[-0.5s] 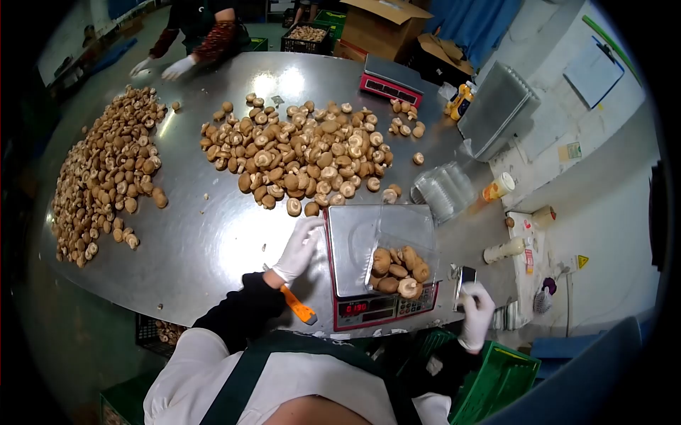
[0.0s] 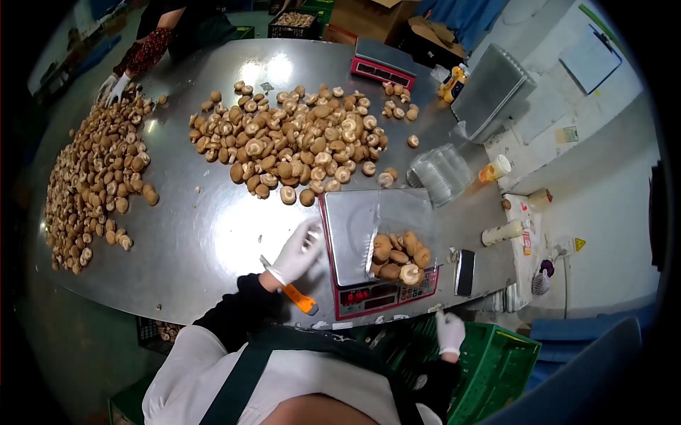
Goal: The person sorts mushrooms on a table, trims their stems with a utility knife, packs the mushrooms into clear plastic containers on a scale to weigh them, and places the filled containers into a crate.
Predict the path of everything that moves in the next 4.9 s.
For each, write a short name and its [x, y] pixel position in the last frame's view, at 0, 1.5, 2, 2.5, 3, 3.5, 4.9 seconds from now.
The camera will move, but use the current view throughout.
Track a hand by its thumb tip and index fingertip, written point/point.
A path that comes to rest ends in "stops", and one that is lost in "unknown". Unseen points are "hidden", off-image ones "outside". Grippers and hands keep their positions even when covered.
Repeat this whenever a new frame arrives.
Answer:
clear plastic container filled with mushrooms: [401, 253] [383, 275] [400, 316] [497, 423] outside hidden hidden
clear plastic clamshell container: [435, 177] [435, 177] [435, 177] [435, 177] [435, 177] [435, 177] [407, 246]
left hand: [322, 242]/[318, 222] [333, 287]/[347, 262] [365, 332]/[390, 292] [380, 316]/[400, 291] [385, 289]/[391, 276] [311, 272]/[307, 253] [247, 273]/[239, 259]
right hand: [438, 316]/[444, 316] [402, 306]/[409, 304] [401, 350]/[431, 311] outside outside [467, 210]/[469, 202] [423, 243]/[422, 238]

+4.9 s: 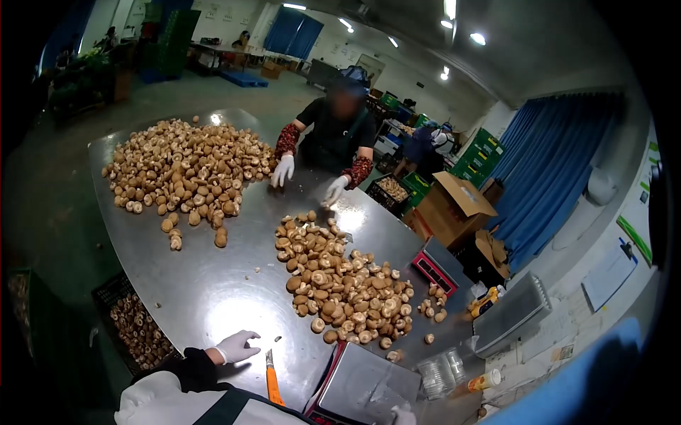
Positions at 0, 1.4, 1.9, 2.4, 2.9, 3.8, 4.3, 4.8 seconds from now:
handful of brown mushrooms: hidden [311, 289] [301, 300] [288, 307] [210, 291] [364, 377] [391, 398] [376, 403]
handful of brown mushrooms: hidden [322, 300] [309, 312] [303, 317] [320, 322] [411, 414] [403, 411] [394, 411]
left hand: [260, 351]/[258, 338] [308, 303]/[324, 277] [297, 313]/[313, 291] [291, 314]/[302, 298] [217, 293]/[216, 278] [373, 358]/[382, 369] [392, 405]/[405, 381] [249, 313]/[247, 281]
right hand: [401, 407]/[402, 404] [309, 303]/[330, 294] [297, 310]/[310, 300] [295, 320]/[306, 308] [323, 319]/[322, 313] [401, 413]/[421, 406] [397, 410]/[424, 400] [284, 331]/[306, 315]

